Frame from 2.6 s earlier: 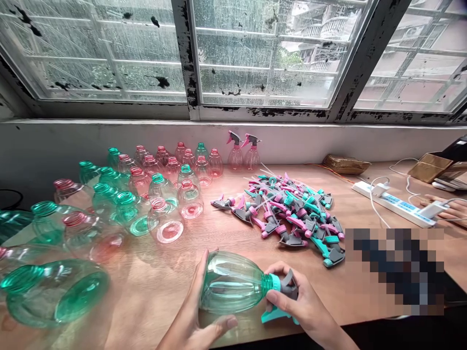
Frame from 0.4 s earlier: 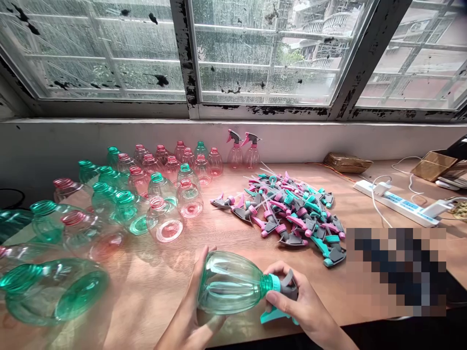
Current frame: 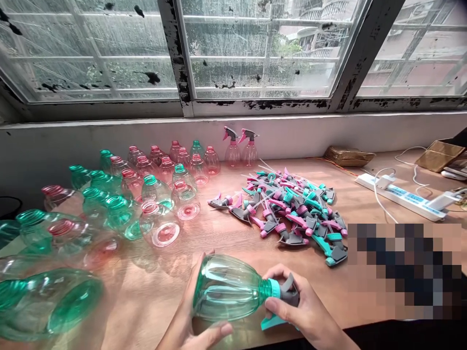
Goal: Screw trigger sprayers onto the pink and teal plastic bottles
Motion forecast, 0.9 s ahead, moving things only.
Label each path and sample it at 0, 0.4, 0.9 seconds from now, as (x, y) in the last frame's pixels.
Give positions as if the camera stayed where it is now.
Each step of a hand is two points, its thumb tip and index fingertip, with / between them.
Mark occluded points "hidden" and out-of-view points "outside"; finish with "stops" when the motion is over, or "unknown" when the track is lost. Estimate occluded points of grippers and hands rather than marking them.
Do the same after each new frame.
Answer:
left hand: (223, 315)/(202, 257) (223, 308)/(202, 251) (219, 306)/(202, 252)

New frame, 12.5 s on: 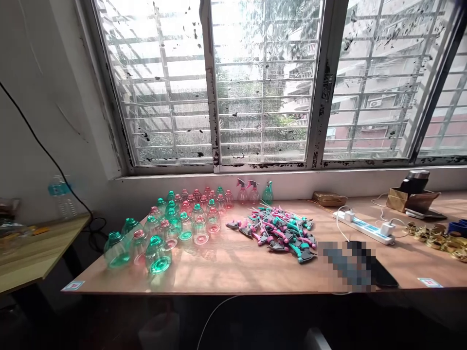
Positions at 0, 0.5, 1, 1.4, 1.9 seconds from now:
pink plastic bottle: (200, 231) (200, 231) (200, 231) (202, 231) (220, 256)

